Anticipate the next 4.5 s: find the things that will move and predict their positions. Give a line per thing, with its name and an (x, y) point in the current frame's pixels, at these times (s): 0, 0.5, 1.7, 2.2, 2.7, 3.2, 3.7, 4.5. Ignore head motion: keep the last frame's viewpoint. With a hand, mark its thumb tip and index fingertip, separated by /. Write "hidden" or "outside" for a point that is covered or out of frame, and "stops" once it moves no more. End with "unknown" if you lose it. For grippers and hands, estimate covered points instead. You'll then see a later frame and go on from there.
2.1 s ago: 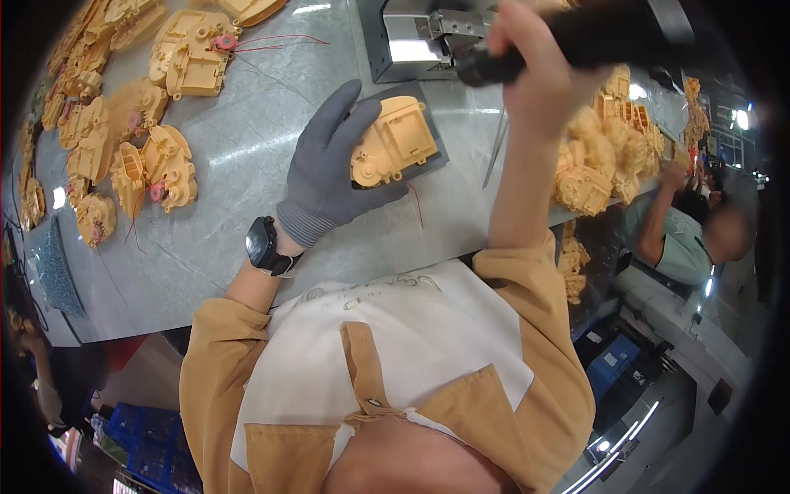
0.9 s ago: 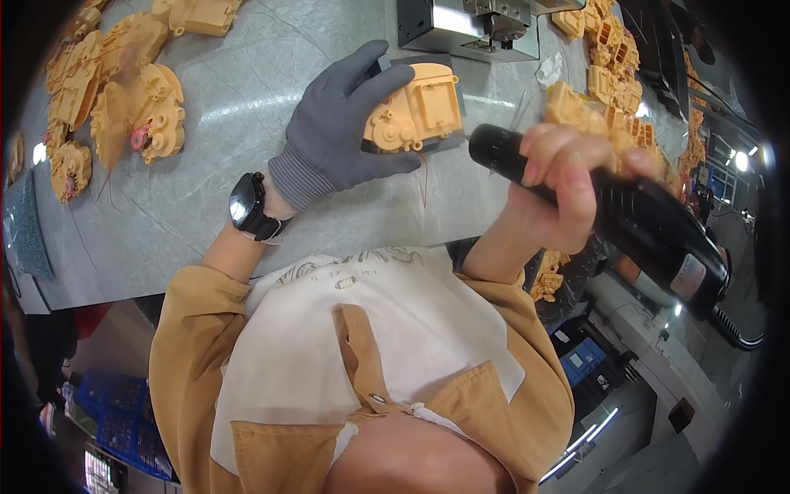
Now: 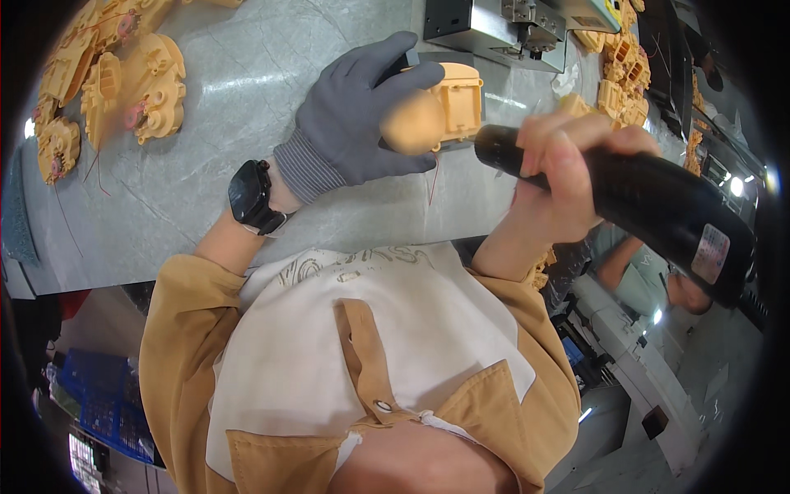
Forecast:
black electric screwdriver: (620, 188) (688, 104) (606, 202) (604, 204) (585, 240) (675, 62) (653, 160) (628, 107)
left hand: (422, 154)/(441, 67) (420, 155)/(444, 67) (419, 153)/(448, 78) (421, 152)/(445, 77) (419, 148)/(443, 78) (412, 155)/(447, 75) (416, 156)/(437, 63) (421, 149)/(424, 57)
right hand: (558, 140)/(628, 133) (657, 40)/(694, 47) (568, 175)/(628, 127) (540, 164)/(621, 134) (462, 185)/(560, 158) (643, 17)/(682, 22) (617, 119)/(654, 80) (606, 66)/(639, 45)

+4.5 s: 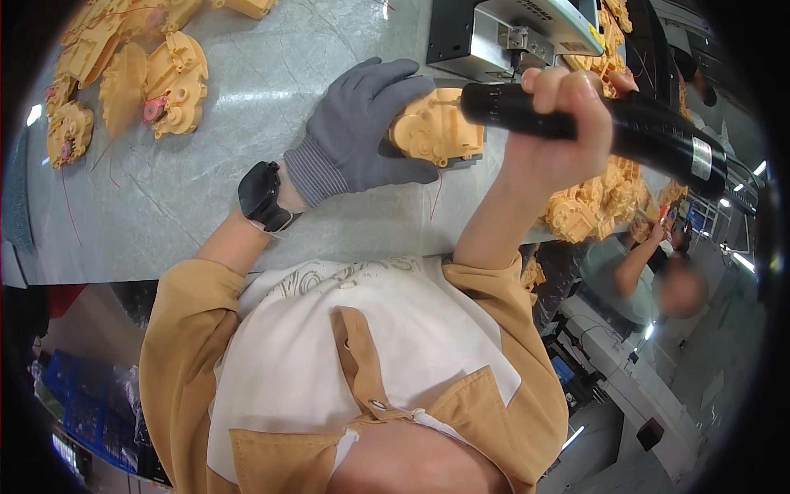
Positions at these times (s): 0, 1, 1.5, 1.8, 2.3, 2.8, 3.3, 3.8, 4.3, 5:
black electric screwdriver: (607, 123) (610, 122) (606, 103) (602, 92) (623, 254) (591, 202) (598, 245) (586, 234) (586, 248) (581, 250)
yellow plastic gearbox housing: (438, 126) (440, 126) (439, 126) (441, 131) (449, 124) (171, 299) hidden hidden hidden hidden
yellow plastic gearbox housing: (69, 133) (69, 133) (69, 133) (69, 133) (69, 133) (69, 133) (98, 129) (63, 165) (419, 133) (443, 140)
left hand: (421, 166)/(429, 80) (421, 164)/(428, 81) (424, 166)/(433, 83) (428, 168)/(434, 87) (441, 138)/(433, 69) (144, 320)/(142, 303) (104, 148)/(76, 130) (48, 195)/(54, 172) (423, 183)/(399, 103) (409, 198)/(397, 184)
right hand: (588, 89)/(618, 68) (579, 80)/(619, 65) (533, 66)/(592, 41) (507, 63)/(568, 35) (641, 260)/(668, 241) (599, 194)/(618, 171) (600, 227)/(618, 210) (589, 221)/(603, 201) (592, 239)/(612, 217) (587, 240)/(607, 215)

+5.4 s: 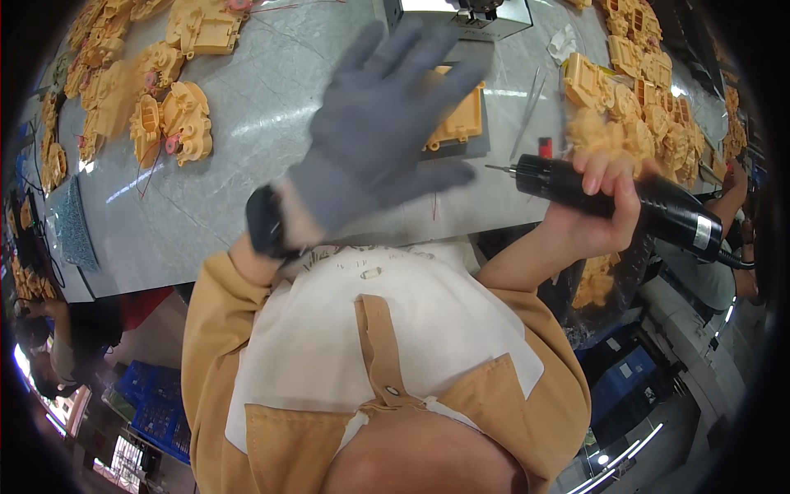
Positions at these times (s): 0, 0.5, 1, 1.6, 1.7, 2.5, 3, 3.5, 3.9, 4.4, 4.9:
black electric screwdriver: (623, 200) (678, 128) outside (617, 117) (608, 110) (667, 65) (655, 47) outside (659, 16) (656, 17) (676, 56)
yellow plastic gearbox housing: (452, 111) (421, 103) (415, 98) stops
left hand: (441, 158)/(463, 73) (421, 141)/(426, 65) (416, 144)/(407, 64) (416, 144)/(413, 68) (416, 143)/(413, 69) (416, 145)/(410, 63) (411, 146)/(397, 54) (409, 146)/(395, 56) (407, 145)/(396, 58) (410, 147)/(392, 58) (404, 149)/(378, 59)
right hand: (630, 187)/(652, 154) (684, 97)/(703, 78) unknown

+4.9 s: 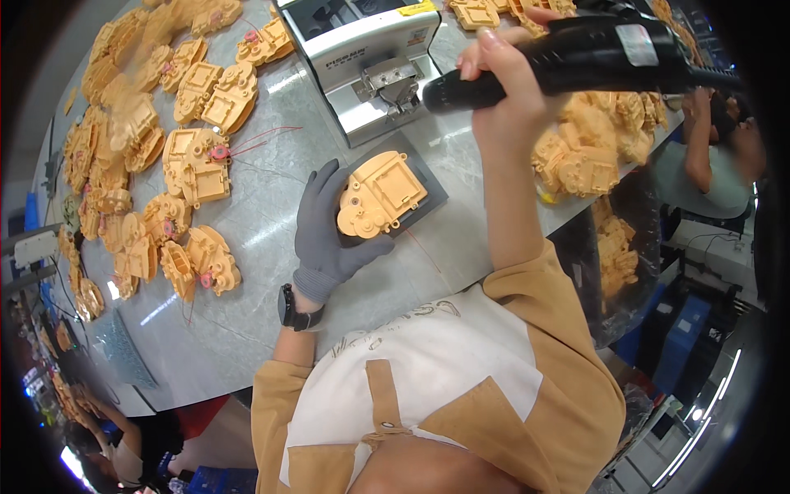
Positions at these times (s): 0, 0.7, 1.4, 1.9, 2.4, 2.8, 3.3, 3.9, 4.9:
black electric screwdriver: (558, 62) (579, 105) (524, 87) (578, 95) (511, 17) (491, 38) (455, 197) (423, 233) (367, 279)
silver and black screw feeder machine: (364, 62) (372, 64) (359, 29) (360, 47) (369, 76) stops
left hand: (390, 239)/(344, 174) (356, 60)/(325, 27) outside/(295, 1) (361, 50)/(311, 36) (383, 235)/(318, 148) (395, 229)/(353, 160) (393, 234)/(351, 165) (392, 233)/(355, 165) (394, 224)/(359, 166)
right hand: (490, 35)/(494, 46) (541, 75)/(568, 61) (518, 64)/(509, 70) (568, 72)/(560, 50) (440, 2)/outside (438, 44)/outside (452, 197)/(430, 103) (387, 234)/(388, 181) (373, 272)/(330, 227)

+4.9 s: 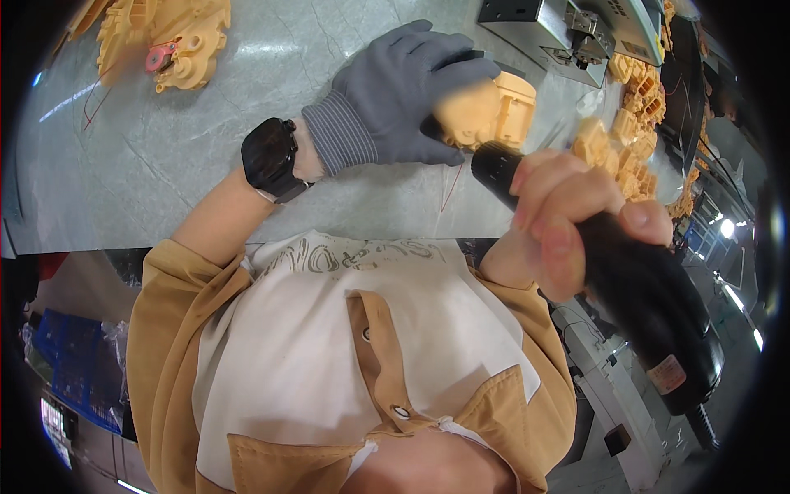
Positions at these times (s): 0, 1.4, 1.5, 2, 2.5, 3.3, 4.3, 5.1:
black electric screwdriver: (611, 266) (714, 128) (705, 112) (691, 200) (684, 146) (668, 126) (636, 282) (631, 261)
yellow plastic gearbox housing: (486, 111) (487, 112) (485, 112) (486, 109) (483, 109) (483, 110) (538, 157) hidden
yellow plastic gearbox housing: (123, 37) (123, 37) (123, 37) (123, 37) (123, 37) (123, 37) (123, 37) (138, 13)
left hand: (452, 139)/(494, 66) (446, 147)/(493, 68) (443, 147)/(491, 68) (454, 149)/(487, 63) (446, 142)/(483, 62) (452, 142)/(479, 67) (479, 156)/(563, 130) (139, 62)/(121, 4)
right hand: (555, 231)/(657, 205) (694, 77)/(721, 83) (687, 72)/(715, 75) (671, 163)/(706, 136) (635, 97)/(682, 59) (616, 76)/(670, 57) (659, 304)/(685, 295) (641, 262)/(670, 235)

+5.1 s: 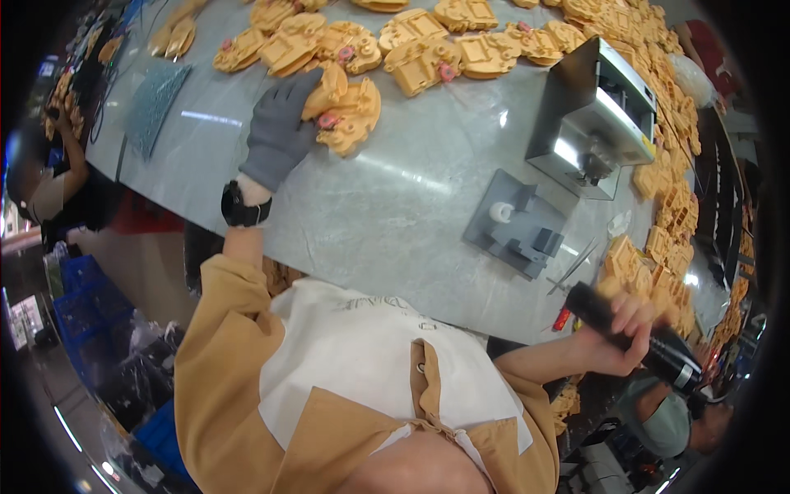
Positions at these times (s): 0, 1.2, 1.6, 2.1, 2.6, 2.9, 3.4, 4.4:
black electric screwdriver: (637, 338) (612, 366) (614, 359) (625, 356) (682, 203) (672, 195) (632, 303) (675, 254)
yellow plastic gearbox housing: (325, 91) (271, 118) (529, 244) (543, 235) (518, 227) stops
left hand: (312, 125)/(315, 77) (286, 145)/(268, 96) (502, 263)/(558, 197) (521, 262)/(566, 222) (500, 256)/(535, 199) (488, 254)/(523, 195) stops
right hand: (645, 336)/(672, 307) (619, 360)/(638, 348) (622, 357)/(642, 341) (639, 353)/(662, 336) (668, 160)/(695, 156) (648, 168)/(670, 154) (614, 280)/(659, 261) (672, 217)/(698, 208)

